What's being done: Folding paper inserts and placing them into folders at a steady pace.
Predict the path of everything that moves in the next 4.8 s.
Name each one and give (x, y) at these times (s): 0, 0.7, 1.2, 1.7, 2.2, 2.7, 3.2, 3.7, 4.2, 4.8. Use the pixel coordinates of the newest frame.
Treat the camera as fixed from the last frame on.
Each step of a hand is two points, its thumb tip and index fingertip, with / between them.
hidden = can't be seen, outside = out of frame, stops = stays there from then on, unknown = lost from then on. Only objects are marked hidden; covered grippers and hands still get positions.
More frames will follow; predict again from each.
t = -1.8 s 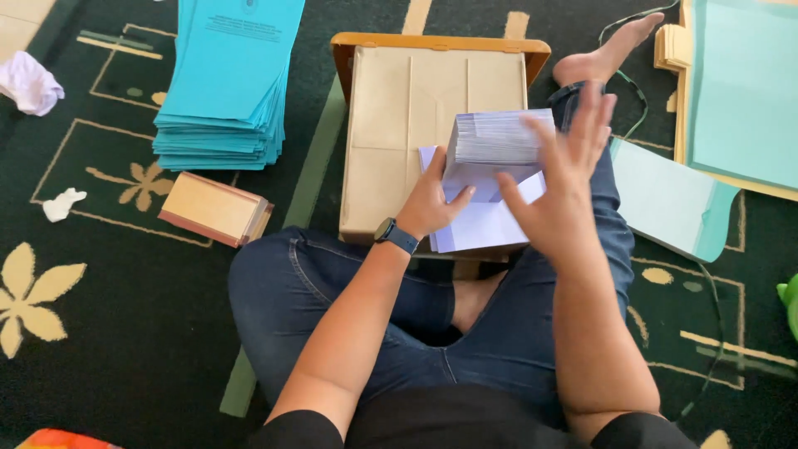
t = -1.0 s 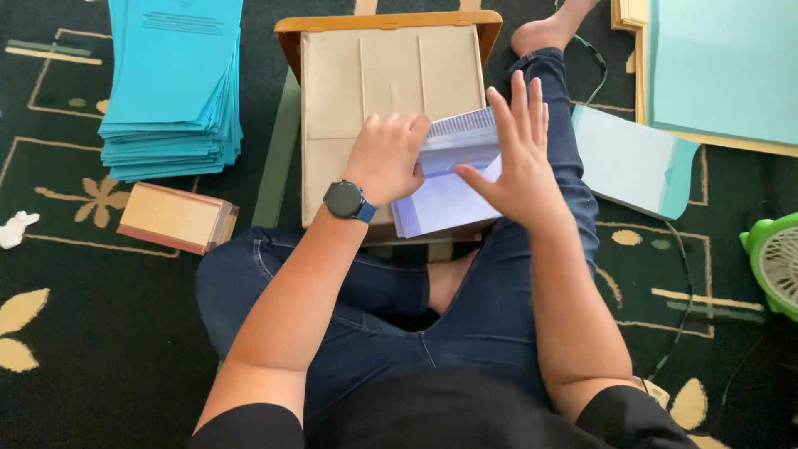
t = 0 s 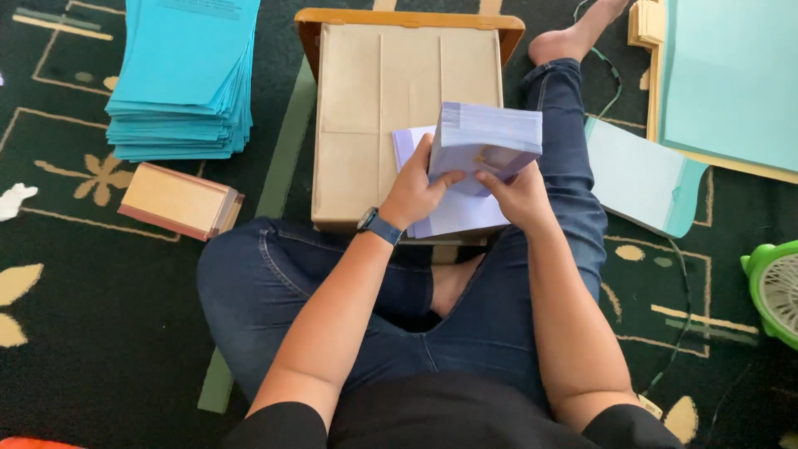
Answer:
thick stack of folded lavender cards: (486, 143) (378, 50) (357, 54) (356, 24) stops
beige box with orange-brown front panel: (409, 122) (409, 122) (409, 122) (409, 122) (408, 118) (406, 98) (389, 56) (400, 55) (406, 66) (416, 96)
left hand: (471, 171)/(449, 151) (361, 71)/(349, 69) (349, 73)/(332, 76) (367, 148)/(304, 107) (383, 231)/(346, 172) (380, 200)/(342, 145) (378, 145)/(340, 91) (368, 106)/(346, 88) (327, 108)/(311, 100) (349, 139)/(334, 147)
right hand: (476, 177)/(495, 147) (380, 73)/(389, 75) (362, 75)/(381, 83) (382, 67)/(404, 89) (466, 238)/(491, 166) (471, 199)/(488, 132) (456, 140)/(464, 71) (464, 135)/(471, 70) (457, 153)/(484, 86) (481, 147)/(516, 132)

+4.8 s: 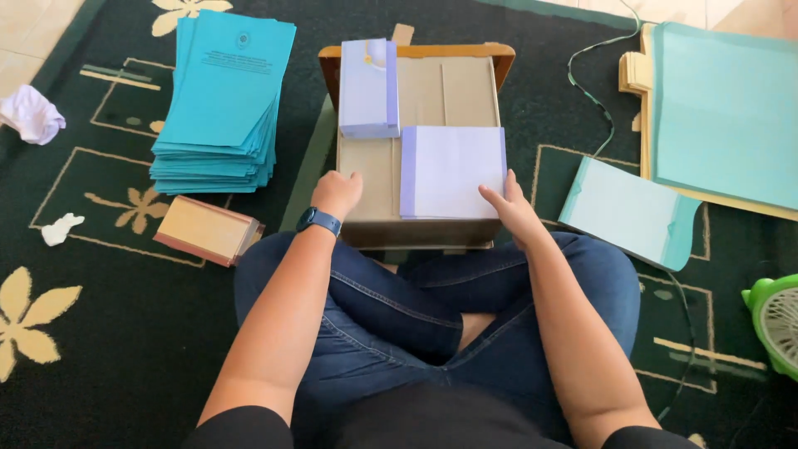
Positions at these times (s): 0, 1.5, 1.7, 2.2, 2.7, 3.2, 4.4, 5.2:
stack of unfolded lavender sheets: (453, 172) (453, 172) (453, 172) (459, 179) (459, 176) (489, 158) (459, 184) (458, 190)
left hand: (358, 177)/(345, 184) (370, 173)/(342, 171) (371, 179)/(338, 169) (419, 187)/(410, 185) (424, 177)/(402, 158) (426, 171)/(432, 150) (476, 213)/(474, 186) (471, 219)/(470, 187)
right hand: (475, 185)/(508, 171) (496, 181)/(515, 163) (489, 189)/(515, 164) (503, 174)/(511, 162) (490, 180)/(509, 159) (519, 172)/(522, 158) (491, 190)/(510, 164) (511, 199)/(516, 178)

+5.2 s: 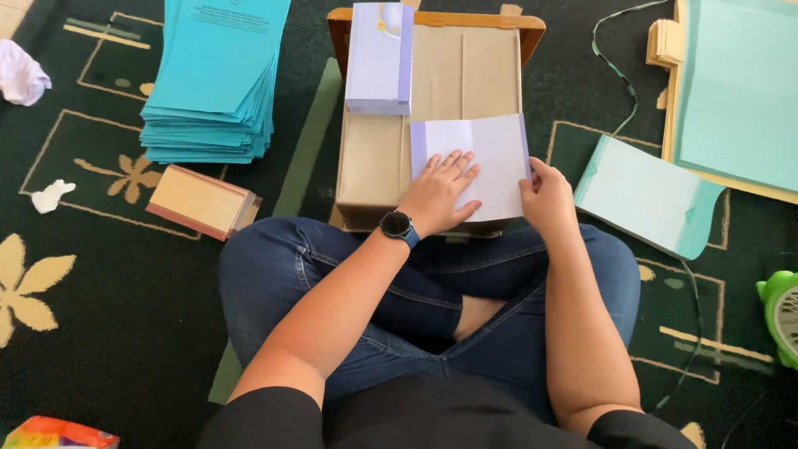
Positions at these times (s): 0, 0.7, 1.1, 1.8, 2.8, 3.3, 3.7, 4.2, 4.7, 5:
lavender paper insert: (470, 168) (468, 171) (472, 168) (473, 164) (441, 173) (442, 172) (442, 174) (443, 171) (443, 169) (432, 164)
left hand: (480, 204)/(480, 169) (478, 205)/(476, 168) (479, 180)/(477, 174) (469, 170)/(467, 149) (445, 176)/(441, 144) (447, 177)/(440, 145) (446, 176)/(439, 144) (478, 232)/(474, 176) (472, 228)/(474, 206) (437, 194)/(471, 161)
right hand: (524, 183)/(531, 160) (512, 185)/(533, 171) (528, 165)/(507, 168) (509, 169)/(513, 146) (451, 172)/(461, 139) (446, 159)/(460, 126) (466, 169)/(486, 139) (514, 165)/(536, 147) (512, 176)/(530, 155) (516, 174)/(529, 157)

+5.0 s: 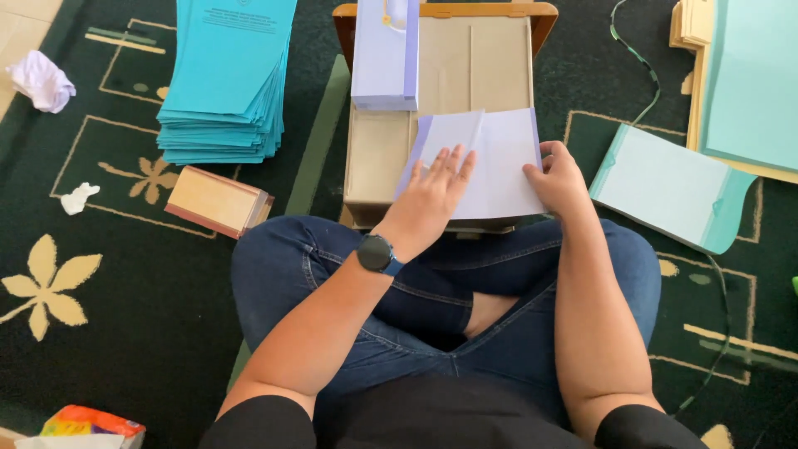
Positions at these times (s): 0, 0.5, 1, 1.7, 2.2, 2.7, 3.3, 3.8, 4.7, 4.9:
lavender paper insert: (438, 160) (378, 168) (369, 170) stops
lavender paper insert: hidden (480, 165) (486, 165) (476, 169) (460, 168) stops
left hand: (442, 191)/(476, 156) (389, 224)/(418, 185) (501, 191)/(493, 155) (493, 172)/(494, 166) (472, 172)/(478, 142) (472, 177)/(467, 145) (470, 174)/(463, 143) (470, 173)/(464, 143) (494, 235)/(492, 174) (494, 227)/(488, 175)
right hand: (526, 168)/(540, 150) (527, 169)/(540, 153) (534, 171)/(549, 148) (535, 142)/(499, 149) (495, 186)/(481, 177) (490, 167)/(475, 133) (495, 160)/(478, 127) (495, 168)/(480, 135) (538, 171)/(549, 147) (533, 173)/(544, 151)

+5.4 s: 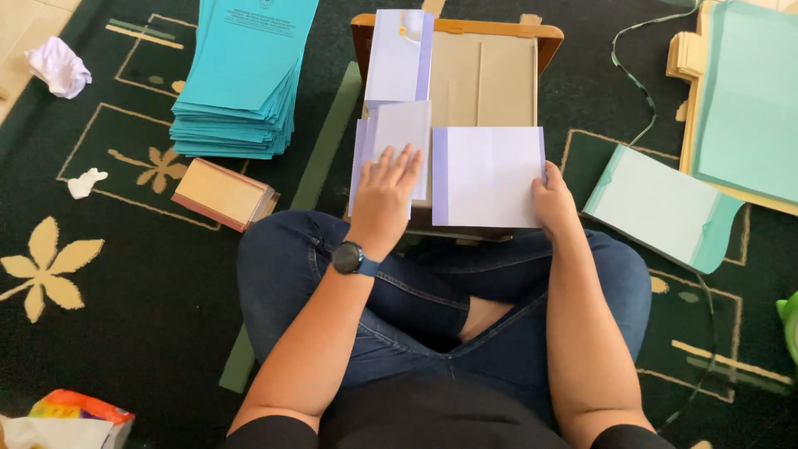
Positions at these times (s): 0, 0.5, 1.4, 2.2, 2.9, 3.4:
lavender paper insert: (399, 150) (387, 167) stops
lavender paper insert: (487, 176) (487, 176) (489, 177) (484, 172) (474, 171) (462, 177)
left hand: (400, 187)/(421, 155) (391, 216)/(416, 186) (503, 193)/(496, 160) (504, 169)/(499, 167) (491, 173)/(481, 144) (468, 171)/(480, 138)
right hand: (538, 181)/(547, 164) (537, 182)/(546, 165) (528, 185)/(550, 167) (533, 161)/(504, 166) (550, 160)/(548, 147) (491, 196)/(479, 183)

